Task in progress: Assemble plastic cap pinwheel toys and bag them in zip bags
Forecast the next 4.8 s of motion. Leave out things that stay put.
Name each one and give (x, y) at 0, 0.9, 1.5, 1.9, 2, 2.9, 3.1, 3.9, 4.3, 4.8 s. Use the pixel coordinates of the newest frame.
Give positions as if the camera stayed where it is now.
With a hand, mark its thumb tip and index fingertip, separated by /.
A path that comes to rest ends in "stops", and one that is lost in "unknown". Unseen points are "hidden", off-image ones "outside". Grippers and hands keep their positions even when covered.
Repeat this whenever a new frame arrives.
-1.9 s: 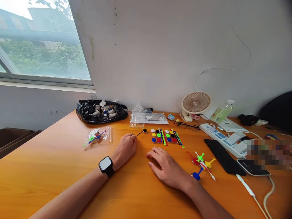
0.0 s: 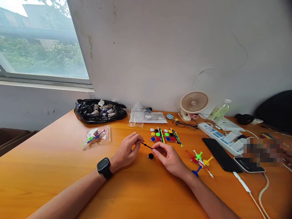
black plastic arrow stick: (147, 146) (153, 152) stops
clear zip bag: (136, 118) (136, 118) (136, 118) (136, 118) (136, 118) (136, 118) (138, 117) (140, 114) (140, 112) (144, 106)
left hand: (140, 142)/(144, 145) (144, 154)/(152, 155) (147, 152)/(151, 145) (140, 138)/(142, 136) (139, 137)/(141, 136) (135, 132)/(131, 124) (135, 123)/(127, 119) (138, 123)/(137, 113) (136, 106)/(134, 98) (136, 102)/(132, 111)
right hand: (153, 150)/(152, 151) (156, 150)/(157, 151) (158, 144)/(159, 142) (170, 133)/(168, 141) (167, 136)/(167, 143) (158, 144)/(159, 148) (160, 142)/(160, 146) (164, 102)/(166, 106) (154, 116)/(152, 111) (156, 111)/(158, 112)

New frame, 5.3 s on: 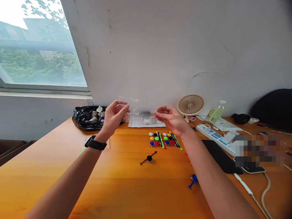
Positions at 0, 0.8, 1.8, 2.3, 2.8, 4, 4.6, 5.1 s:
black plastic arrow stick: (149, 158) (149, 158) (149, 158) (149, 158) (149, 158) (148, 152) (141, 130) (128, 145)
black round plastic cap: (149, 158) (149, 158) (149, 158) (149, 158) (149, 158) (146, 149) (140, 130) (127, 145)
clear zip bag: (138, 111) (137, 113) (137, 131) (138, 143) (139, 138) (125, 128) (133, 131) (135, 138)
left hand: (130, 106)/(128, 107) (129, 102)/(132, 105) (126, 111)/(138, 117) (137, 150)/(149, 136) (143, 154)/(157, 136) (126, 135)/(133, 125) (134, 132)/(143, 128) (139, 138)/(143, 134)
right hand: (157, 113)/(159, 110) (155, 116)/(145, 110) (152, 165)/(132, 134) (153, 159)/(135, 150) (157, 149)/(144, 146) (146, 143)/(142, 141) (147, 124)/(144, 124) (178, 133)/(174, 133)

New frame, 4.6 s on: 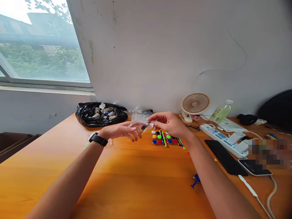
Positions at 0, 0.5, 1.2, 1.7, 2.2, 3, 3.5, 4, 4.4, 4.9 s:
black plastic arrow stick: (144, 128) (130, 143) (135, 149) (138, 148) (136, 149) (132, 151) (134, 151) (137, 151) stops
black round plastic cap: (144, 128) (129, 142) (134, 147) (137, 147) (136, 148) (131, 151) (133, 150) (136, 150) stops
clear zip bag: (137, 129) (139, 136) (143, 140) (146, 139) (146, 142) (142, 144) (144, 144) (146, 144) stops
blue pinwheel toy: (197, 179) (197, 179) (197, 160) (160, 134) (142, 148) (138, 151) (140, 151) (143, 150) stops
green pinwheel toy: (203, 158) (203, 158) (203, 158) (203, 158) (203, 158) (201, 159) (196, 137) (159, 138) (151, 140) (139, 146)
left hand: (137, 129)/(146, 126) (142, 136)/(146, 132) (145, 139)/(151, 136) (148, 138)/(155, 135) (149, 141)/(155, 137) (146, 146)/(149, 138) (148, 145)/(154, 139) (151, 143)/(158, 138) (152, 144)/(159, 141) (151, 141)/(156, 135)
right hand: (151, 122)/(148, 122) (183, 132)/(178, 132) (190, 152)/(188, 147) (161, 126)/(164, 128) (163, 133)/(162, 135) (206, 161)/(205, 163) (199, 142)/(198, 142) (165, 139)/(164, 142) (155, 134)/(153, 135) (153, 128)/(151, 134)

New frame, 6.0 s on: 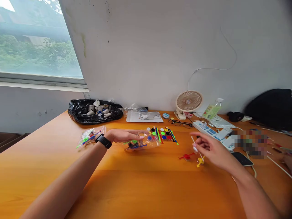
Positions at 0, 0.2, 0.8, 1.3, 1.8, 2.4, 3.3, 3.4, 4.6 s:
clear zip bag: (141, 141) (144, 141) (142, 139) (141, 125) (138, 137) (139, 142) (139, 140) (139, 140) hidden
blue pinwheel toy: (136, 146) (139, 147) (142, 146) (143, 125) (131, 141) (133, 147) (132, 147) (132, 146) hidden
green pinwheel toy: (134, 142) (136, 141) (138, 139) (135, 127) (139, 142) (140, 150) (138, 147) (138, 146) hidden
white pinwheel toy: (196, 148) (190, 131) (147, 131) (146, 120) (136, 137) (137, 146) (135, 144) (135, 143) hidden
yellow pinwheel toy: (200, 161) (200, 161) (200, 161) (200, 161) (200, 161) (203, 155) (147, 131) (146, 130) hidden
red pinwheel toy: (186, 156) (186, 156) (186, 156) (186, 156) (186, 156) (186, 156) (186, 156) (186, 156) (177, 146)
left hand: (145, 138)/(151, 135) (146, 136)/(153, 136) (148, 127)/(152, 142) (135, 118)/(153, 120) (149, 150)/(146, 144) (145, 154)/(143, 148) (145, 151)/(140, 148) (145, 151)/(140, 148) unknown
right hand: (191, 143)/(191, 139) (190, 126)/(193, 122) (153, 123)/(152, 126) (163, 114)/(159, 105) (197, 148)/(192, 139) (205, 157)/(202, 154) (154, 125)/(154, 133) (153, 125)/(152, 129) (177, 148)/(176, 150)

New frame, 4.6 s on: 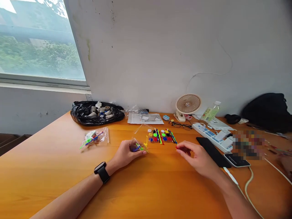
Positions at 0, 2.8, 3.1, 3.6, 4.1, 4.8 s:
red pinwheel toy: (178, 147) (147, 147) stops

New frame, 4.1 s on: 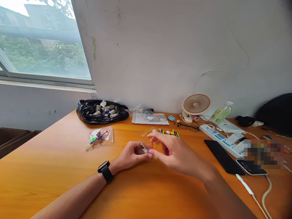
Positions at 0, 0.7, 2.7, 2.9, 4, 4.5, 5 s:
green pinwheel toy: (145, 150) (146, 151) (146, 152) (146, 152) (149, 156) stops
right hand: (153, 150)/(148, 138) (158, 146)/(161, 153) (153, 139)/(162, 142) (157, 139)/(153, 143) (158, 144)/(160, 147) (161, 141)/(161, 133) (152, 157)/(152, 159)

